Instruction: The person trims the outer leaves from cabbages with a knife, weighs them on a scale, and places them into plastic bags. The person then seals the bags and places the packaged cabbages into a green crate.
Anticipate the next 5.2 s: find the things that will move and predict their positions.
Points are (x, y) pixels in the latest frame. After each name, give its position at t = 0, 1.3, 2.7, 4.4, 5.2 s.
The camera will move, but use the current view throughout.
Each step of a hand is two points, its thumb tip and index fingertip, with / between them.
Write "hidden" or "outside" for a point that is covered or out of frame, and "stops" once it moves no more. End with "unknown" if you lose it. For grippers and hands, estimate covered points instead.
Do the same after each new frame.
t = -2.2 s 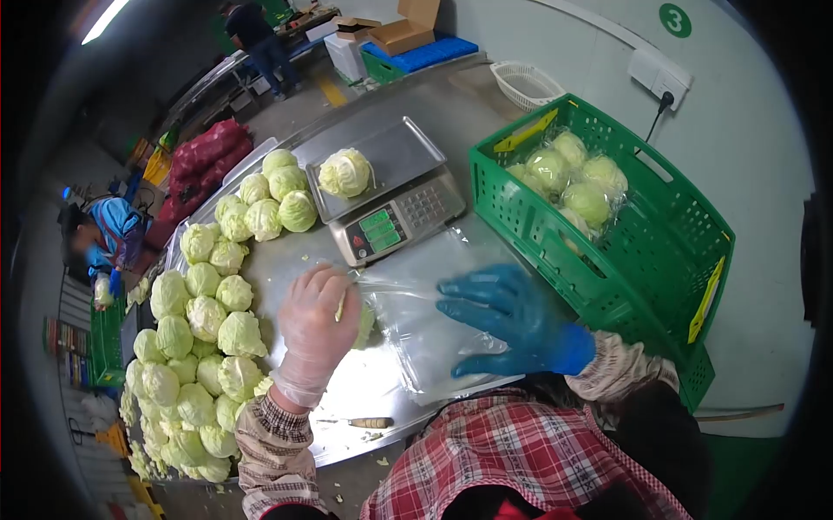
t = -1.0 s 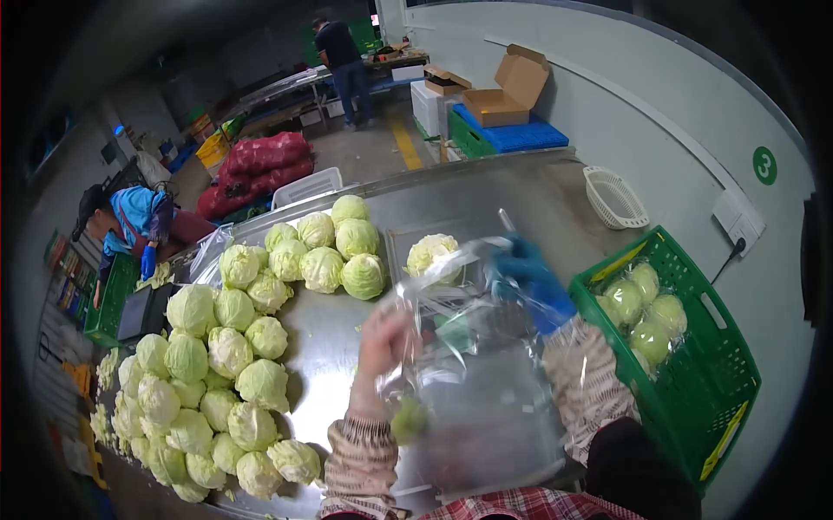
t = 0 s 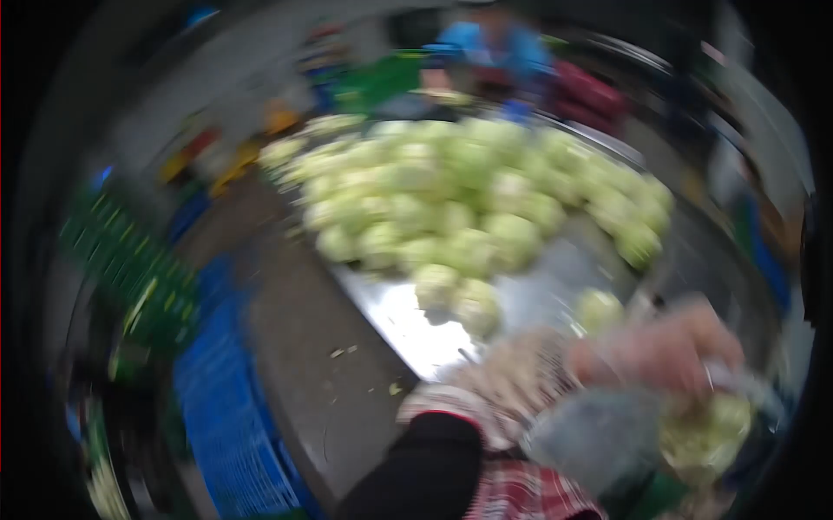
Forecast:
pale cabbage: (704, 435) (562, 476) (555, 469) (552, 459) hidden
clear plastic bag: (696, 435) (528, 499) (529, 491) (548, 461) hidden
left hand: (725, 396)/(719, 390) (448, 496)/(464, 502) (458, 504)/(465, 503) (529, 447)/(547, 431) unknown
right hand: (732, 396)/(727, 397) outside outside/(466, 519) (584, 465)/(602, 456) unknown

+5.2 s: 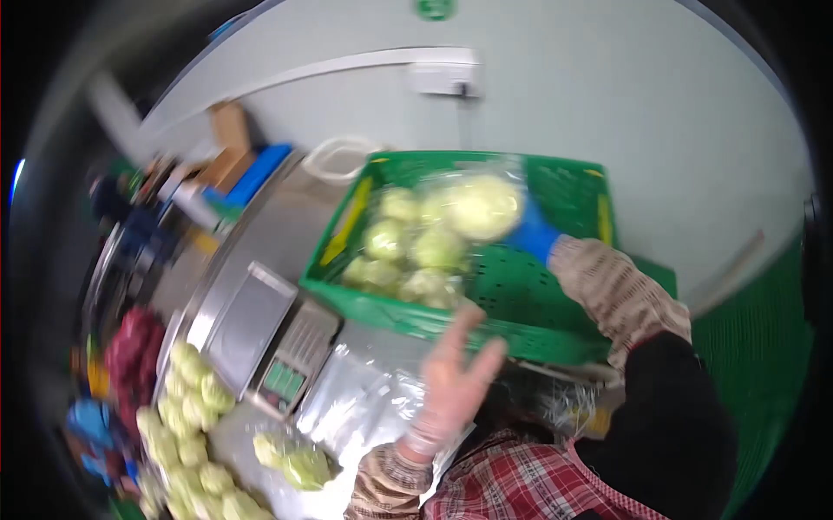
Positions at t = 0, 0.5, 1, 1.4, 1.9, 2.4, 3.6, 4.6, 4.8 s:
pale cabbage: (483, 207) (487, 225) stops
clear plastic bag: (479, 201) (487, 225) stops
light green cabbage: outside outside outside outside outside outside outside (230, 342) (230, 342)
clear plastic bag: hidden (350, 437) (377, 431) (388, 437) (345, 509) outside outside (225, 339) (225, 339)
left hand: (501, 345)/(473, 308) (391, 472)/(383, 467) outside/(352, 515) (345, 490)/(340, 481) outside outside unknown
right hand: (508, 179)/(478, 182) (471, 189)/(467, 179) (386, 443)/(390, 436) (350, 434)/(353, 432) (320, 485)/(317, 483) outside outside (263, 388)/(238, 373) (412, 452)/(403, 440)

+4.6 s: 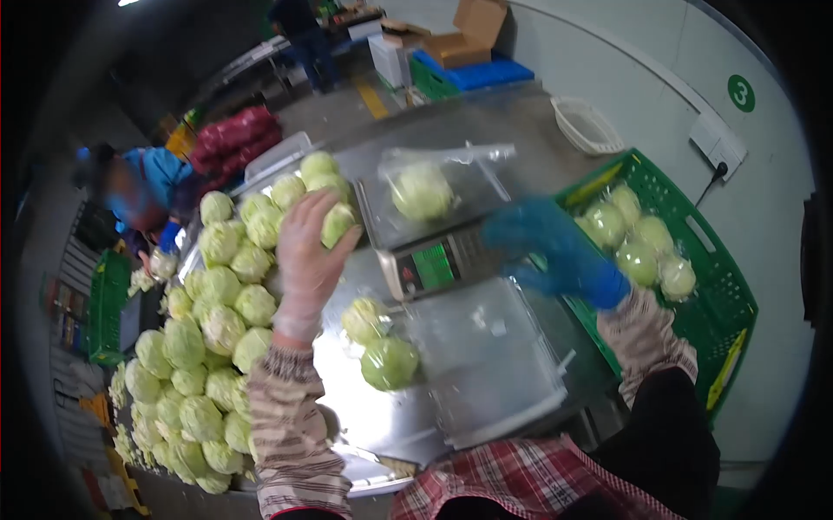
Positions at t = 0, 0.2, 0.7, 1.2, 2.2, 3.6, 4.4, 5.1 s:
large pale green cabbage: (141, 381) (141, 381) (141, 381) (141, 381) (141, 381) (127, 426) (414, 494) (479, 440)
clear plastic bag: (484, 357) (484, 357) (505, 403) (453, 401) outside (105, 435) outside (498, 479)
left hand: (351, 222)/(342, 202) (426, 380)/(422, 362) (451, 430)/(467, 407) (404, 403)/(401, 402) (269, 518)/(279, 519) (110, 449)/(115, 439) (328, 486)/(327, 478) (441, 504)/(460, 501)
right hand: (500, 273)/(495, 240) (496, 413)/(496, 396) (475, 372)/(480, 368) (495, 406)/(486, 389) (335, 466)/(342, 468) (120, 403)/(109, 393) (461, 488)/(454, 483) (541, 461)/(544, 438)

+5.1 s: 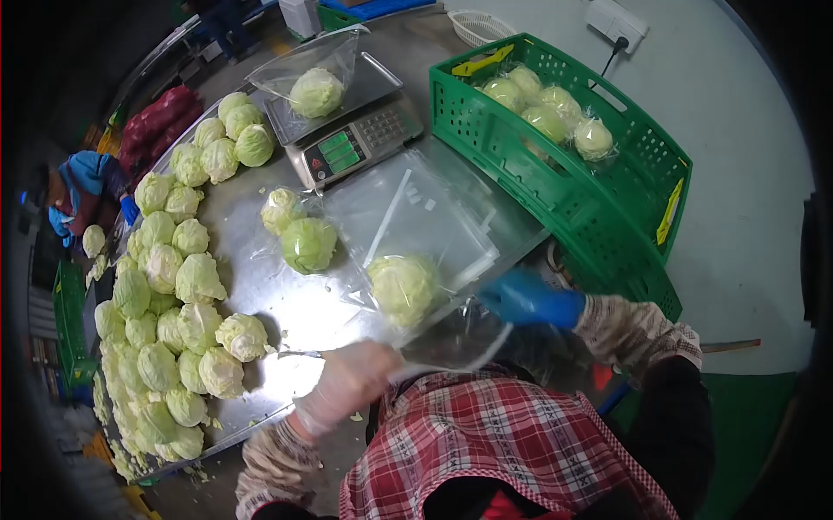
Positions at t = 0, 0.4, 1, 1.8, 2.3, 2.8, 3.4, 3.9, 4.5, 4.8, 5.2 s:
large pale green cabbage: (404, 289) (411, 285) (406, 303) (398, 298) (398, 294) (392, 293) (401, 296) (391, 305) (589, 134) (576, 149) hidden
clear plastic bag: (427, 315) (432, 317) (413, 323) (417, 337) (393, 299) (387, 292) (390, 284) (391, 305) (594, 131) (576, 149) hidden
left hand: (378, 367)/(395, 355) (393, 400)/(405, 385) (417, 397)/(416, 387) (395, 382)/(364, 340) (325, 315)/(342, 313) (309, 300)/(328, 303) (322, 288)/(338, 299) (376, 323)/(366, 310) (564, 134)/(565, 137) (591, 145)/(584, 143) (329, 126)/(308, 116)
right hand: (481, 307)/(478, 284) (514, 310)/(513, 303) (431, 400)/(434, 383) (460, 315)/(439, 296) (441, 276)/(429, 252) (409, 236)/(412, 233) (417, 230)/(423, 235) (415, 279)/(410, 266) (620, 142)/(600, 146) (596, 161)/(592, 176) (461, 75)/(466, 39)

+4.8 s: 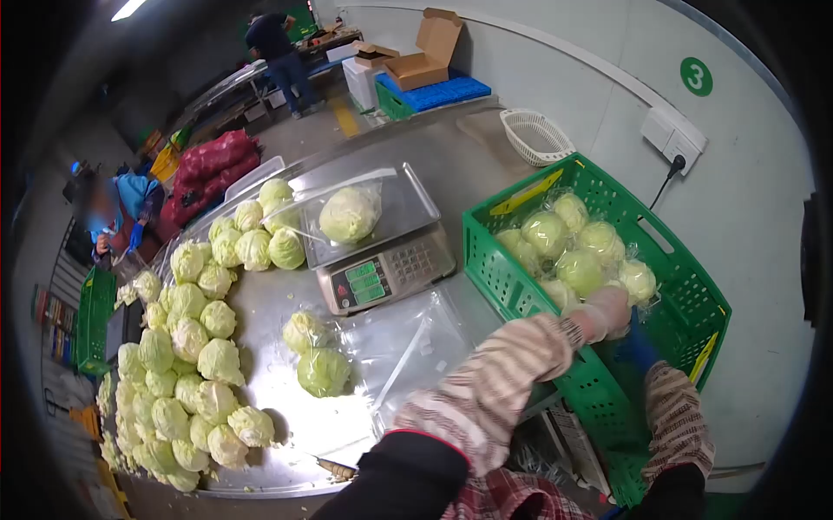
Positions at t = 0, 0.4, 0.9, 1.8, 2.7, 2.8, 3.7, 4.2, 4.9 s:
light green cabbage: (349, 214) (349, 214) (345, 222) (392, 452) (386, 454) (386, 454) (378, 456) (376, 460) (373, 463)
clear plastic bag: (345, 211) (345, 211) (340, 211) (413, 488) (396, 473) (396, 473) (380, 469) stops
left hand: (625, 310)/(619, 304) (339, 295)/(322, 274) (269, 213)/(268, 210) outside outside outside outside/(344, 518) outside outside
right hand: (631, 313)/(624, 328) (481, 260)/(496, 208) (371, 183)/(380, 171) (493, 509)/(486, 498) outside outside outside outside outside

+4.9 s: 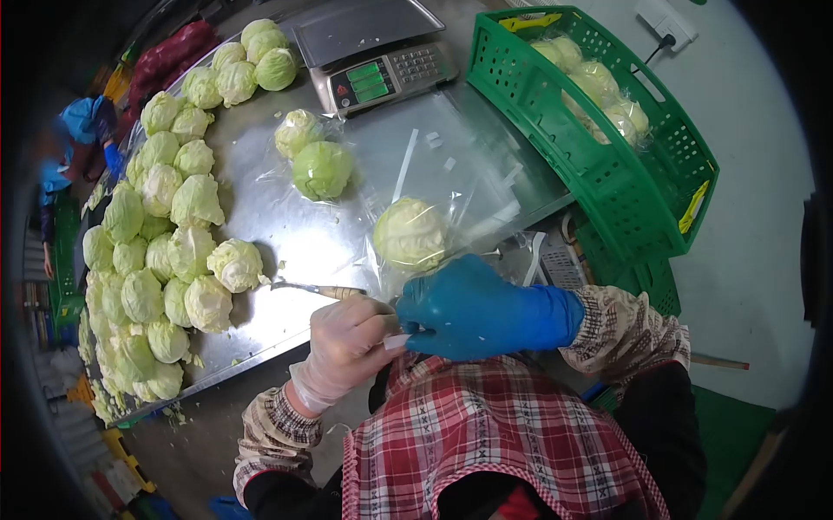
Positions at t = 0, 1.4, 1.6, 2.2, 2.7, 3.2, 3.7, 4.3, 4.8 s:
light green cabbage: (410, 234) (409, 244) (409, 238) (416, 252) (423, 223) (628, 130) (609, 141) stops
clear plastic bag: (416, 247) (409, 239) (409, 222) (415, 250) (428, 218) (633, 129) (610, 143) stops
clear plastic bag: hidden (434, 173) (434, 173) (434, 173) (434, 173) (574, 173) (573, 174) (484, 121) (424, 187)
left hand: (404, 343)/(394, 329) (342, 244)/(366, 259) (338, 234)/(364, 242) (374, 264)/(354, 257) (397, 253)/(375, 224) (626, 109)/(603, 103) (605, 135)/(596, 126) (452, 85)/(490, 78) (390, 149)/(405, 142)
right hand: (413, 339)/(420, 321) (469, 237)/(463, 237) (472, 206)/(468, 193) (445, 224)/(458, 213) (461, 214)/(456, 201) (653, 134)/(632, 161) (624, 151)/(608, 174) (575, 106)/(561, 92) (423, 179)/(433, 125)

